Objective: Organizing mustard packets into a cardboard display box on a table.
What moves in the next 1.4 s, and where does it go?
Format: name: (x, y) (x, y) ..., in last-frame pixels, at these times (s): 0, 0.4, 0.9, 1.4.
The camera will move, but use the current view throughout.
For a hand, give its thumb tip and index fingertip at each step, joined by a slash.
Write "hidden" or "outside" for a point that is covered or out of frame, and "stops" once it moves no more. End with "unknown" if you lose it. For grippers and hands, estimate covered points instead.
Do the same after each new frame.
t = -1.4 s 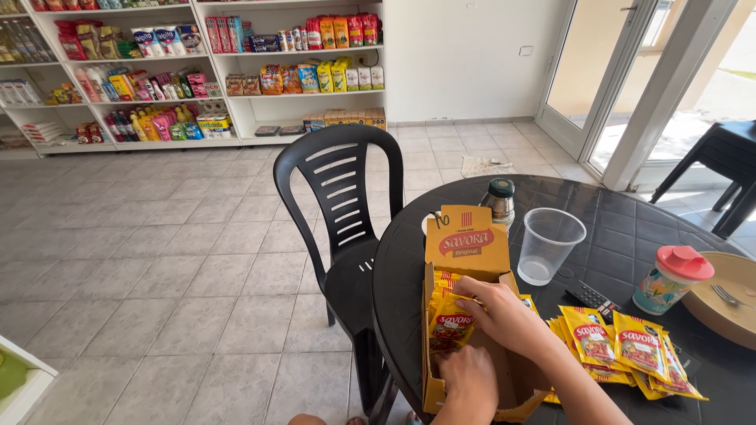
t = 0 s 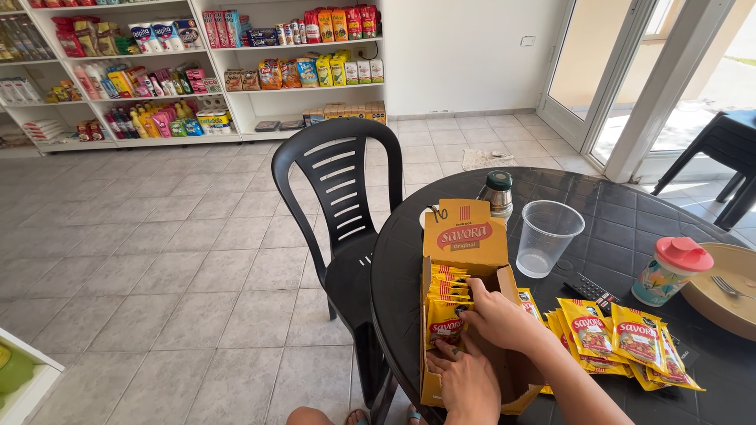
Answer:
left hand: (480, 360)/(463, 335) (482, 360)/(460, 330) (494, 365)/(460, 329) (496, 365)/(460, 330)
right hand: (461, 313)/(468, 299) (475, 299)/(475, 284) (522, 331)/(509, 313) (524, 324)/(508, 294)

